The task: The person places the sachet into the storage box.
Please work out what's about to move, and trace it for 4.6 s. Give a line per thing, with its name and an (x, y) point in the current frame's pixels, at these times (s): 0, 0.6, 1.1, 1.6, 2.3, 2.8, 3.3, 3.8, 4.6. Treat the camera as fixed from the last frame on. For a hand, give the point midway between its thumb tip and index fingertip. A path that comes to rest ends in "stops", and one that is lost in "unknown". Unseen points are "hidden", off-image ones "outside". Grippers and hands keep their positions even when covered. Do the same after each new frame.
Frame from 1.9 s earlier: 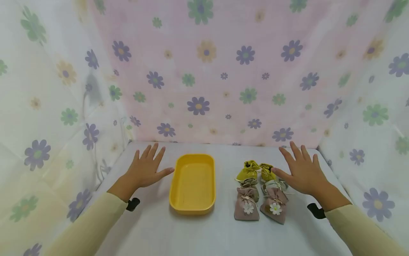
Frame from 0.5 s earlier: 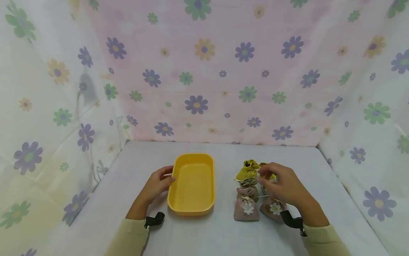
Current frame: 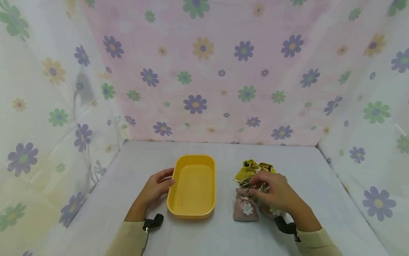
pink sachet with white flower: (246, 207) (246, 207) (245, 208) (241, 206) (234, 195) (227, 186) (222, 182) (212, 178) (200, 168)
right hand: (246, 188) (242, 191) (241, 196) (240, 194) (232, 183) (227, 175) (219, 169) (208, 166) (194, 156)

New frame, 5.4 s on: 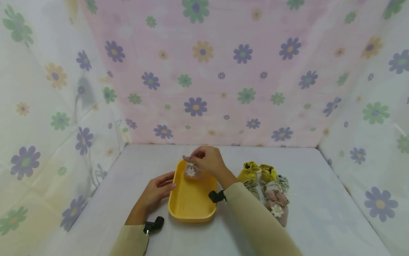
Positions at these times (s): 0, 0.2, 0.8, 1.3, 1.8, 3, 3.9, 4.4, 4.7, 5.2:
right hand: (186, 158) (185, 159) (184, 161) (183, 162) (188, 160) (207, 166) (226, 173) (240, 179) (248, 183) (261, 190)

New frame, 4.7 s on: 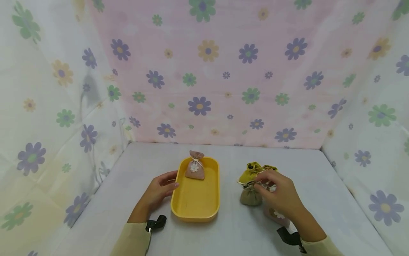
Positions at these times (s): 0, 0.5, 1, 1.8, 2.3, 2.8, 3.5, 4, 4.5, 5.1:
pink sachet with white flower: (277, 214) (277, 214) (277, 214) (280, 210) (279, 210) (272, 208) (267, 208) (262, 207) (258, 203) (252, 199)
right hand: (251, 183) (265, 190) (273, 191) (275, 195) (274, 196) (271, 197) (264, 195) (260, 196) (254, 193) (249, 187)

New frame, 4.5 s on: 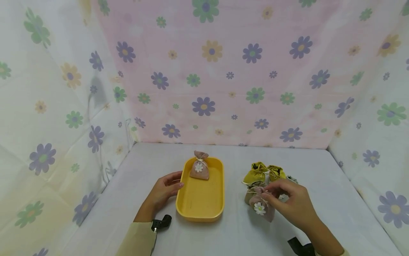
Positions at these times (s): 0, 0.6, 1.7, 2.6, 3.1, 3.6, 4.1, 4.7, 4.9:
pink sachet with white flower: (262, 206) (257, 201) (245, 188) (233, 176) (228, 174) (225, 170) (219, 168) (215, 167) (215, 168)
right hand: (259, 194) (254, 187) (240, 174) (228, 162) (222, 159) (219, 155) (215, 153) (212, 154) (212, 155)

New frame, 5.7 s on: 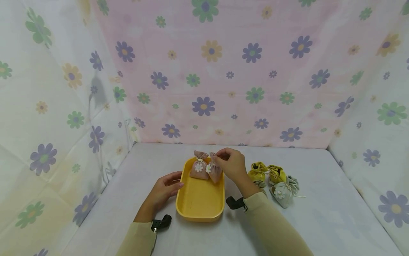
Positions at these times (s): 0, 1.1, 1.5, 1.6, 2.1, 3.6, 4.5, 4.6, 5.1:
right hand: (210, 157) (209, 160) (209, 160) (210, 159) (211, 159) (236, 169) (251, 181) stops

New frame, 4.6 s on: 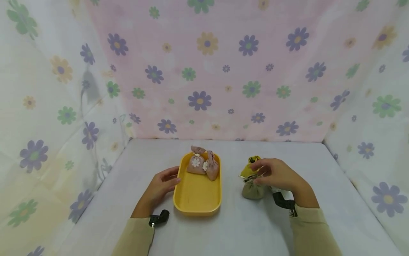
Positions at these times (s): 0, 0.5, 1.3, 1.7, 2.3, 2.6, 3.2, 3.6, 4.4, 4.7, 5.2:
olive green sachet: (253, 190) (253, 190) (257, 191) (258, 190) (250, 188) (249, 186) (248, 180) (244, 178) (235, 174) (231, 173) (220, 178)
right hand: (248, 176) (247, 177) (249, 180) (249, 180) (245, 178) (244, 176) (244, 172) (240, 168) (231, 163) (226, 162) (216, 161)

